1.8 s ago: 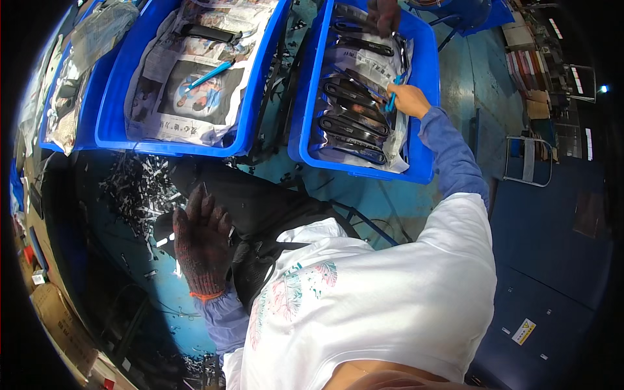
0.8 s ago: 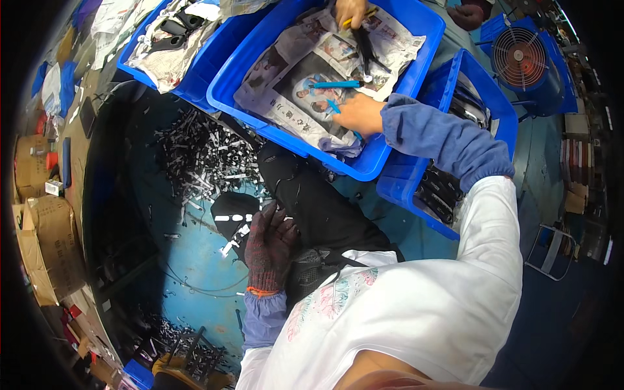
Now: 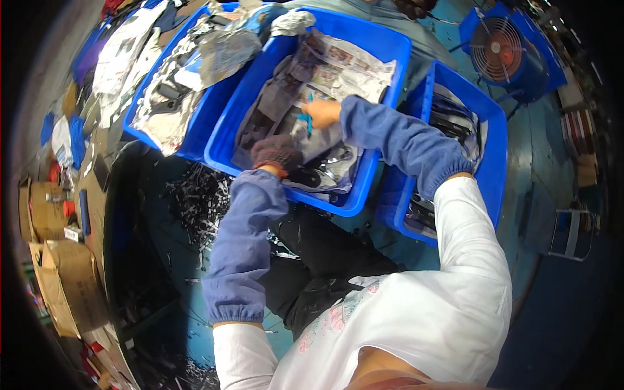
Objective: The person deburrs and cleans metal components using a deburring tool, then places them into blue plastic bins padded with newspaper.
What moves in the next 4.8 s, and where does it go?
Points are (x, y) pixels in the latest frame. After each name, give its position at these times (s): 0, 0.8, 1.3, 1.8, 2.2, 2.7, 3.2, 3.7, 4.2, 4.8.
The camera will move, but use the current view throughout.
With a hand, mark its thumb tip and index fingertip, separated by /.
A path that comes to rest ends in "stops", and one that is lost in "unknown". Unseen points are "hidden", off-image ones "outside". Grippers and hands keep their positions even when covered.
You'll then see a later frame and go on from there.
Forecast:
blue utility knife with black end: (304, 118) (438, 136) (369, 132) (315, 132) (283, 134) (343, 99) (331, 263) (532, 161) (320, 244) (318, 259)
blue utility knife: (310, 110) (448, 135) (295, 144) (282, 166) (312, 175) stops
newspaper sheet: (317, 102) (373, 114) (370, 100) (372, 96) (381, 99) stops
black handle with forked metal bracket: hidden (291, 155) (291, 155) (289, 144) (286, 131) (281, 104) (233, 250) (260, 286) (236, 284) (264, 282)
left hand: (298, 160)/(288, 154) (417, 176)/(415, 166) (400, 188)/(386, 168) (402, 210)/(388, 184) (352, 252)/(341, 222) (317, 231)/(324, 202) (223, 247)/(224, 221) (257, 274)/(264, 266) (236, 275)/(236, 256) (293, 285)/(263, 259)
right hand: (312, 126)/(308, 119) (432, 155)/(432, 140) (303, 142)/(292, 137) (294, 159)/(289, 160) (287, 151)/(288, 134) (313, 98)/(314, 80) (317, 275)/(331, 265) (539, 122)/(514, 98) (291, 254)/(285, 242) (288, 274)/(279, 257)

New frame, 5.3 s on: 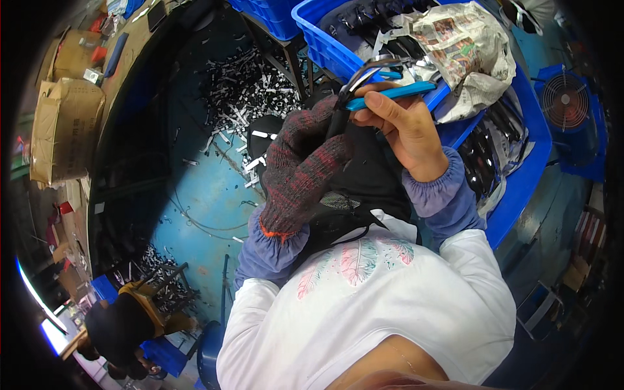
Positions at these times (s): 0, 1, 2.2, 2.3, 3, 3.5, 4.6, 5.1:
blue utility knife with black end: (392, 95) (407, 114) (373, 153) (375, 181) (414, 134) (396, 128) (394, 197) (390, 180)
black handle with forked metal bracket: (339, 112) (325, 143) (295, 123) (276, 118) (351, 132) (337, 128) (335, 138) (350, 141)
left hand: (345, 148)/(334, 111) (295, 123)/(339, 119) (271, 111)/(295, 100) (245, 105)/(268, 89) (344, 153)/(343, 114) (338, 135)/(315, 99) (324, 108)/(346, 102) (356, 152)/(356, 112)
right hand: (372, 98)/(360, 90) (354, 120)/(360, 99) (340, 143)/(329, 131) (347, 174)/(338, 163) (386, 122)/(384, 101) (368, 112)/(360, 95) (368, 204)/(358, 200) (358, 194)/(360, 192)

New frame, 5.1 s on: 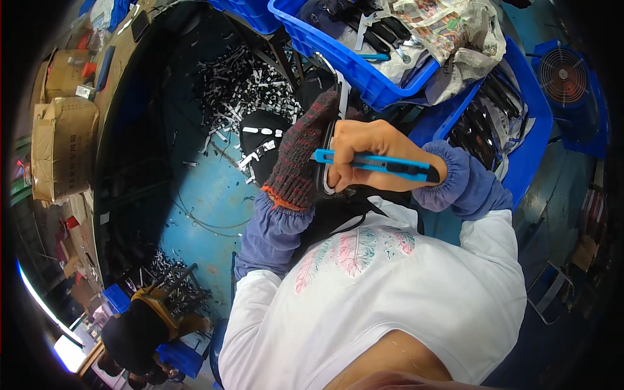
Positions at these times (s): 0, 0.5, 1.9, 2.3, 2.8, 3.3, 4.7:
blue utility knife with black end: (375, 164) (376, 119) (331, 118) (332, 106) (354, 111) (424, 130) (367, 31)
black handle with forked metal bracket: (334, 127) (325, 149) (294, 141) (296, 138) (292, 129) (411, 90) hidden
black handle with forked metal bracket: (373, 40) (373, 40) (373, 40) (373, 40) hidden hidden (359, 30)
left hand: (341, 138)/(338, 96) (322, 137)/(329, 111) (273, 115)/(308, 125) (292, 119)/(325, 130) (291, 116)/(286, 111) (339, 149)/(344, 112) (305, 129)/(308, 119)
right hand: (344, 181)/(344, 179) (349, 140)/(350, 121) (305, 114)/(306, 116) (303, 115)/(312, 104) (323, 123)/(335, 107) (400, 125)/(418, 105) (367, 42)/(369, 26)

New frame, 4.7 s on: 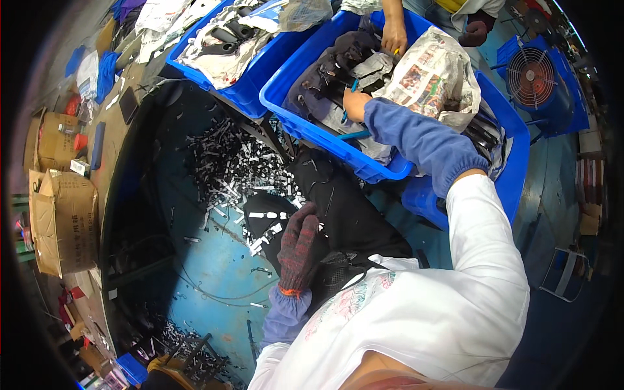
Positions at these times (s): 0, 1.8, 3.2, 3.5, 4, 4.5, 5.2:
blue utility knife with black end: (350, 100) (470, 91) (323, 197) (352, 223) (365, 223) (359, 193) (372, 173)
black handle with forked metal bracket: (341, 97) (301, 226) (275, 224) (294, 213) (307, 214) (315, 214) (257, 239)
left hand: (315, 222)/(314, 208) (320, 244)/(280, 216) (258, 227)/(267, 209) (307, 239)/(292, 212) (325, 247)/(301, 222) (330, 247)/(311, 220) (299, 289)/(260, 250)
right hand: (351, 112)/(352, 95) (453, 66)/(458, 72) (302, 208)/(295, 189) (317, 229)/(313, 209) (336, 236)/(326, 215) (346, 199)/(331, 190) (365, 170)/(347, 171)

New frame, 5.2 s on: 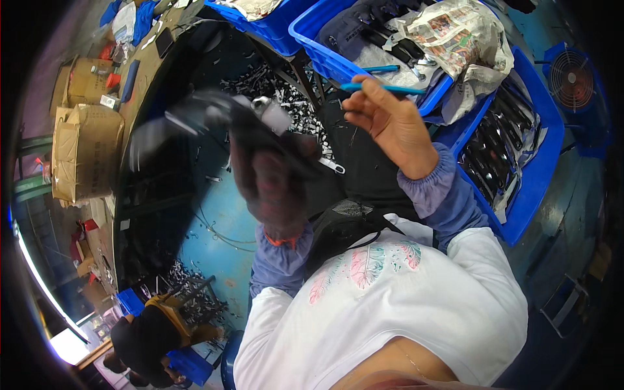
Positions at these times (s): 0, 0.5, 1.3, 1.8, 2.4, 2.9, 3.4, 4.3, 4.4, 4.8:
blue utility knife with black end: (382, 89) (369, 114) (379, 109) (375, 131) (382, 133) (347, 148) (353, 221) (356, 98) (371, 107) (362, 119)
black handle with forked metal bracket: (255, 132) (308, 145) (304, 144) (323, 147) (319, 158) (293, 124) (267, 135) (334, 138) (330, 143) (296, 115)
left hand: (280, 177)/(251, 131) (277, 146)/(312, 127) (254, 140)/(311, 122) (311, 146)/(315, 121) (320, 173)/(324, 139) (311, 147)/(303, 125) (275, 139)/(264, 117) (336, 145)/(345, 117) (326, 149)/(343, 118) (322, 129)/(302, 109)
right hand: (375, 84)/(357, 84) (325, 123)/(322, 107) (355, 92)/(342, 80) (349, 128)/(342, 107) (357, 125)/(343, 113) (320, 133)/(317, 123) (334, 212)/(326, 197) (324, 100)/(334, 97) (327, 103)/(342, 105) (334, 113)/(349, 118)

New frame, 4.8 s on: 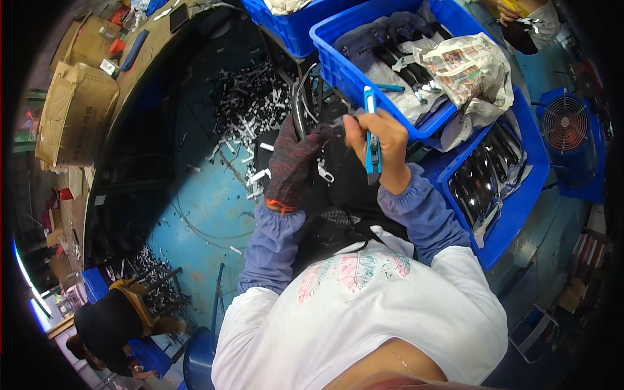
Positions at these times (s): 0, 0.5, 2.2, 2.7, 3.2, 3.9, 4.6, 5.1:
blue utility knife with black end: (371, 133) (385, 196) (553, 211) (550, 194) (591, 225) (495, 239) (498, 218) (488, 228)
newspaper sheet: (470, 78) (470, 78) (482, 120) (523, 162) (555, 195) (513, 185) (514, 174) (503, 174)
black handle with forked metal bracket: (302, 117) (248, 122) hidden (488, 120) (521, 154) (485, 182) (496, 188) (497, 218)
left hand: (327, 135)/(308, 112) (214, 123)/(228, 103) (441, 140)/(444, 114) (496, 164)/(485, 130) (525, 178)/(515, 174) (484, 191)/(480, 178) (507, 192)/(501, 189) (465, 214)/(476, 185)
right hand: (346, 121)/(359, 129) (364, 205)/(371, 213) (554, 197)/(552, 198) (550, 190)/(552, 191) (592, 213)/(588, 195) (492, 233)/(496, 238) (486, 215)/(501, 206) (485, 229)/(492, 227)

